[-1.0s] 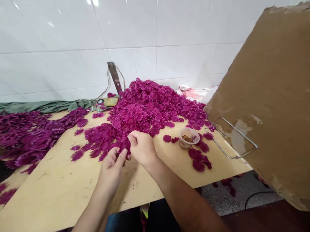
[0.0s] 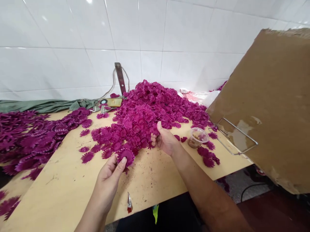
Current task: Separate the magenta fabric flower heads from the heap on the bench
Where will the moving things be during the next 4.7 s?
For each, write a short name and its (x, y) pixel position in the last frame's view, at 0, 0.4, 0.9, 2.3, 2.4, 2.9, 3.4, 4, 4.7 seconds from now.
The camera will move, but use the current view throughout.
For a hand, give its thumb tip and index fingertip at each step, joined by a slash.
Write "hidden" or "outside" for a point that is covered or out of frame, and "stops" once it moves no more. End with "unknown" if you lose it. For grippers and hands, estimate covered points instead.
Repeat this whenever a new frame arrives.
magenta fabric flower head: (126, 157) (130, 155) (140, 144) (134, 144) (143, 162) (134, 148) (135, 145) hidden hidden
left hand: (130, 159)/(128, 155) (136, 155)/(131, 156) (143, 143)/(138, 150) (136, 141)/(134, 153) (140, 150)/(136, 162) (141, 141)/(136, 139) (142, 136)/(138, 139) (135, 135)/(135, 134) unknown
right hand: (155, 121)/(156, 133) (155, 122)/(160, 135) (152, 129)/(158, 123) (137, 125)/(140, 130) (150, 118)/(151, 123) (149, 127)/(153, 133) (151, 125)/(153, 128) (149, 123)/(159, 133) (152, 126)/(154, 131)

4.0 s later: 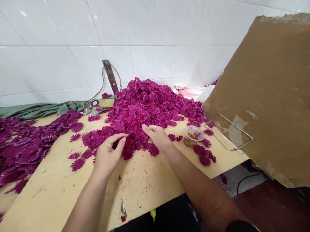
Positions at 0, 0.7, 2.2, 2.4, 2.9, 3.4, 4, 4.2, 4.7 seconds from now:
right hand: (140, 125)/(152, 135) (143, 128)/(147, 133) (151, 118)/(155, 121) (136, 126)/(142, 128) (142, 127)/(142, 121) (152, 136)/(155, 120) (151, 138)/(161, 145) (152, 130)/(164, 138) (140, 149)/(143, 142)

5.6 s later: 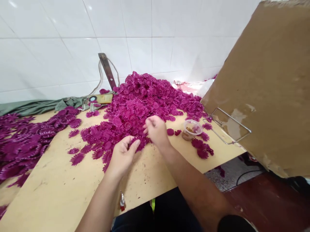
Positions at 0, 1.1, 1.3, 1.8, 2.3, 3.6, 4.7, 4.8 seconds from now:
magenta fabric flower head: (138, 144) (129, 144) (132, 140) (136, 146) (133, 144) (134, 144) (136, 142) (136, 142)
left hand: (141, 141)/(138, 147) (132, 137)/(130, 143) (131, 132)/(132, 143) (142, 143)/(140, 145) (135, 134)/(133, 147) (135, 137)/(132, 148) (138, 142)/(135, 143) (139, 141)/(135, 144)
right hand: (148, 120)/(145, 122) (146, 122)/(147, 112) (130, 141)/(129, 138) (155, 117)/(152, 113) (131, 144)/(129, 139) (132, 144)/(133, 142) (137, 142)/(136, 138) (138, 142)/(136, 136)

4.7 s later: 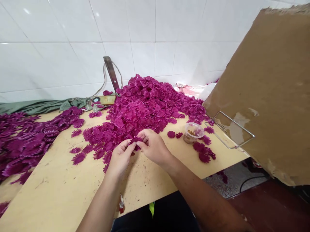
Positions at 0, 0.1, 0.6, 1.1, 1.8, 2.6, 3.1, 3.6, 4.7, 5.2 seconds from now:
magenta fabric flower head: (137, 142) (138, 143) (135, 145) (134, 142) (136, 147) (132, 141) (131, 143) stops
magenta fabric flower head: hidden hidden hidden (156, 128) (151, 172) stops
left hand: (139, 143)/(136, 144) (140, 142)/(136, 145) (134, 137)/(134, 149) (139, 142)/(138, 143) (137, 136)/(135, 150) (137, 141)/(136, 143) (134, 135)/(130, 147) (135, 142)/(133, 143) (135, 144)/(134, 151) (135, 142)/(131, 147)
right hand: (139, 142)/(137, 139) (139, 143)/(137, 137) (135, 143)/(137, 144) (153, 128)/(152, 124) (136, 143)/(140, 146) (146, 127)/(146, 121) (131, 146)/(133, 143) (157, 121)/(158, 119) (157, 120)/(157, 115) (131, 142)/(136, 140)

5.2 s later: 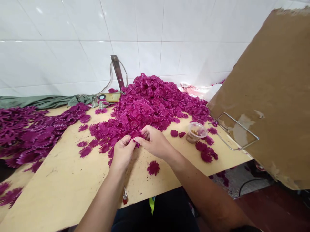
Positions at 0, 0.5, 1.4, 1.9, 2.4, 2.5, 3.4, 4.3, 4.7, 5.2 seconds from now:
magenta fabric flower head: (136, 140) (132, 140) (139, 133) (140, 132) hidden hidden hidden hidden hidden hidden
left hand: (139, 138)/(135, 143) (129, 133)/(132, 141) (145, 132)/(142, 136) (142, 133)/(140, 138) (135, 134)/(131, 137) (135, 134)/(131, 141) (136, 137)/(134, 136) (129, 135)/(126, 146) (134, 136)/(132, 139) (137, 135)/(132, 148)
right hand: (135, 138)/(141, 137) (155, 128)/(156, 125) (141, 134)/(140, 131) (142, 129)/(142, 136) (149, 123)/(144, 120) (142, 127)/(141, 127) (147, 124)/(144, 126) (148, 123)/(149, 127) (148, 126)/(146, 127) (137, 138)/(138, 141)

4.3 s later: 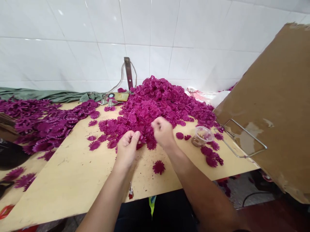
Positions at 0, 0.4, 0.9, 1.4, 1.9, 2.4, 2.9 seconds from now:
left hand: (140, 132)/(136, 143) (144, 134)/(141, 137) (147, 134)/(141, 145) (128, 133)/(124, 125) (152, 129)/(149, 131) (145, 128)/(144, 133) (130, 126)/(132, 129)
right hand: (157, 123)/(157, 127) (156, 126)/(155, 127) (145, 136)/(147, 139) (153, 130)/(158, 127) (150, 129)/(153, 128) (151, 119)/(156, 124) (154, 119)/(157, 125)

